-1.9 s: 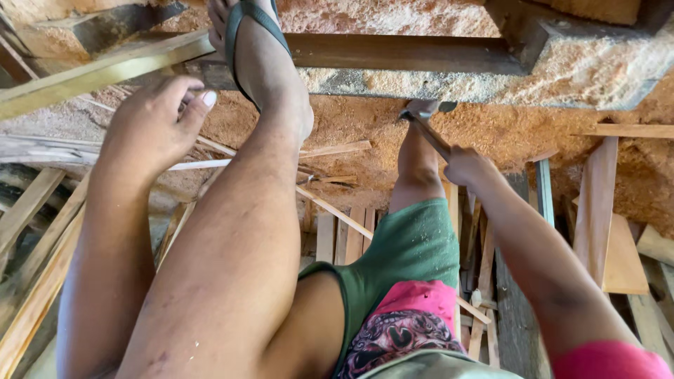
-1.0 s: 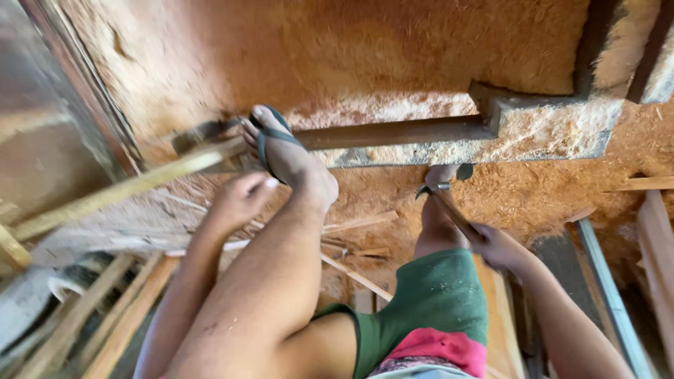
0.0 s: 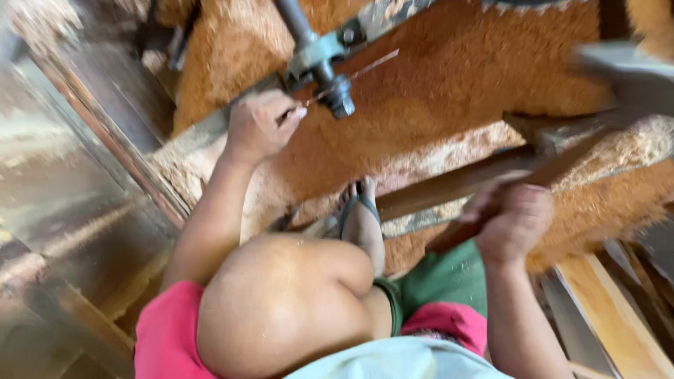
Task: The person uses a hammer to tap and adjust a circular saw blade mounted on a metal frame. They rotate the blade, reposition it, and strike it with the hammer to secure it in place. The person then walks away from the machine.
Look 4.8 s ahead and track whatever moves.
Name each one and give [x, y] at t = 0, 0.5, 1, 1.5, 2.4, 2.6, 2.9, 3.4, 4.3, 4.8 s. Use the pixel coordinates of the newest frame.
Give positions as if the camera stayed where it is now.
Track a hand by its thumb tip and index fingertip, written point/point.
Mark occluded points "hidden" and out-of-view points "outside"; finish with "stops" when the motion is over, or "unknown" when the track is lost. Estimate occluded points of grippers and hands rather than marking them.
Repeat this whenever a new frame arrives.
claw hammer with wooden handle: [558, 163] [525, 142] [399, 146] [438, 155] [519, 140] [434, 133] [419, 123] [588, 131] [411, 141] [411, 137]
small circular saw blade: [331, 87] [333, 89] [330, 76] [328, 74] stops
black arbor nut: [340, 103] [340, 103] [340, 103] [340, 103] [324, 98] [328, 99] [323, 94] [321, 90] [332, 87] [338, 84]
left hand: [302, 113]/[294, 111] [302, 114]/[293, 114] [289, 112]/[282, 107] [266, 120]/[248, 101] [338, 76]/[349, 75] [349, 84]/[352, 82] [339, 81]/[346, 81] [359, 75]/[359, 76] [331, 87]/[349, 74] [336, 91]/[347, 67]
right hand: [512, 183]/[485, 187] [470, 168]/[453, 175] [410, 156]/[408, 174] [436, 152]/[426, 170] [502, 154]/[492, 170] [430, 163]/[434, 172] [413, 154]/[409, 167] [563, 124]/[549, 139] [397, 174]/[411, 171] [394, 165]/[400, 155]

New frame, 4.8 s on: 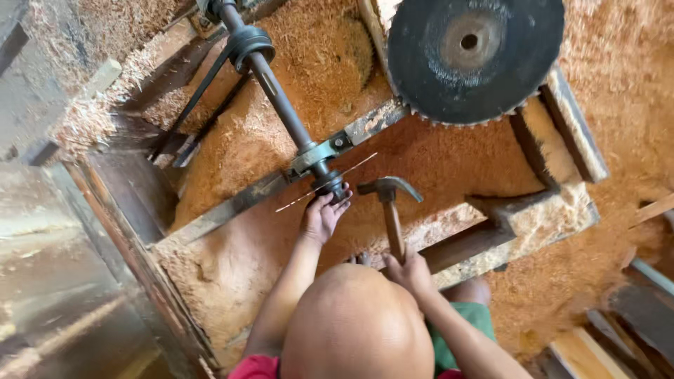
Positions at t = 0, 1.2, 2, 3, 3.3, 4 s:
claw hammer with wooden handle: [393, 226] [525, 237] [391, 231] [398, 229] [503, 254] [523, 241]
left hand: [329, 194]/[337, 175] [336, 186]/[334, 181] [317, 187]/[332, 176] [327, 186]/[332, 175] [345, 189]/[338, 183] [344, 185]/[337, 178]
right hand: [381, 251]/[385, 242] [503, 236]/[502, 247] [382, 250]/[394, 247] [391, 247]/[393, 252] [477, 259]/[479, 270] [486, 253]/[507, 247]

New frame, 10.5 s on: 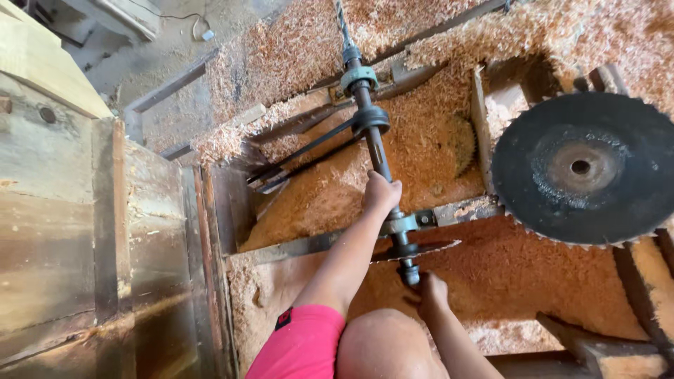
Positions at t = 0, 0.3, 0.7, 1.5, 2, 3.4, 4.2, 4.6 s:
black arbor nut: [411, 276] [410, 279] [410, 277] [413, 282] [438, 315] outside stops
round metal flange washer: [406, 255] [406, 255] [406, 255] [406, 255] [406, 255] [408, 280] [447, 308] [597, 359]
left hand: [398, 182]/[373, 175] [398, 182]/[375, 177] [398, 182]/[376, 175] [400, 181]/[379, 177] [400, 183]/[385, 181] [401, 182]/[377, 172] [399, 191]/[377, 182] [414, 273]/[408, 253]
right hand: [413, 272]/[399, 271] [425, 268]/[413, 268] [419, 273]/[406, 276] [430, 271]/[410, 272] [455, 300]/[434, 307] [409, 283]/[419, 270] [432, 297]/[442, 291] [572, 361]/[614, 334]

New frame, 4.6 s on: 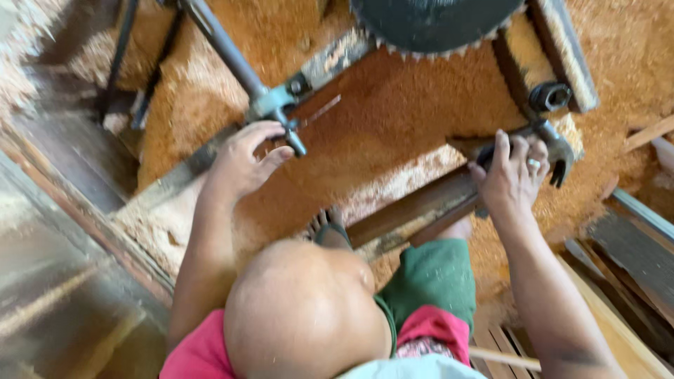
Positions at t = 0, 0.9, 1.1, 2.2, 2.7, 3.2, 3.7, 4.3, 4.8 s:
small circular saw blade: [290, 128] [258, 37] outside outside stops
large dark circular saw blade: [434, 15] [434, 15] [434, 15] outside [447, 26] [417, 143] [325, 171] [312, 150] [310, 154]
left hand: [293, 150]/[283, 131] [221, 68]/[220, 68] outside [399, 25]/[400, 24] [418, 102]/[420, 97] [376, 198]/[389, 194] [297, 216]/[314, 202] [284, 179]/[301, 175] [277, 184]/[297, 180]
right hand: [470, 168]/[500, 129] [471, 158]/[506, 131] [470, 157]/[506, 130] [467, 155]/[501, 126] [463, 148]/[510, 117] [465, 194]/[464, 175] [363, 187]/[356, 186] [340, 145]/[335, 141] [337, 147]/[332, 149]

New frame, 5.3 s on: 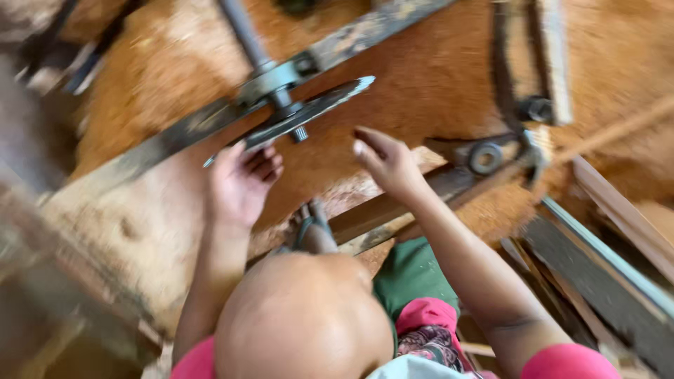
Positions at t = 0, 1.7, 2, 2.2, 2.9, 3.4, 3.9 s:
black arbor nut: [535, 109] [535, 109] [548, 109] [533, 110] [301, 146] stops
round metal flange washer: [484, 158] [296, 127] [292, 121] stops
left hand: [237, 143]/[266, 143] [259, 46]/[198, 24] [257, 47]/[195, 26] [258, 44]/[194, 22] [268, 39]/[201, 17] [268, 40]/[209, 22] [269, 37]/[204, 17]
right hand: [354, 146]/[358, 125] [297, 126]/[297, 117] [504, 118]/[511, 94] [522, 128]/[539, 101] [317, 145]/[299, 152] [314, 146]/[318, 141] [337, 135]/[322, 140]

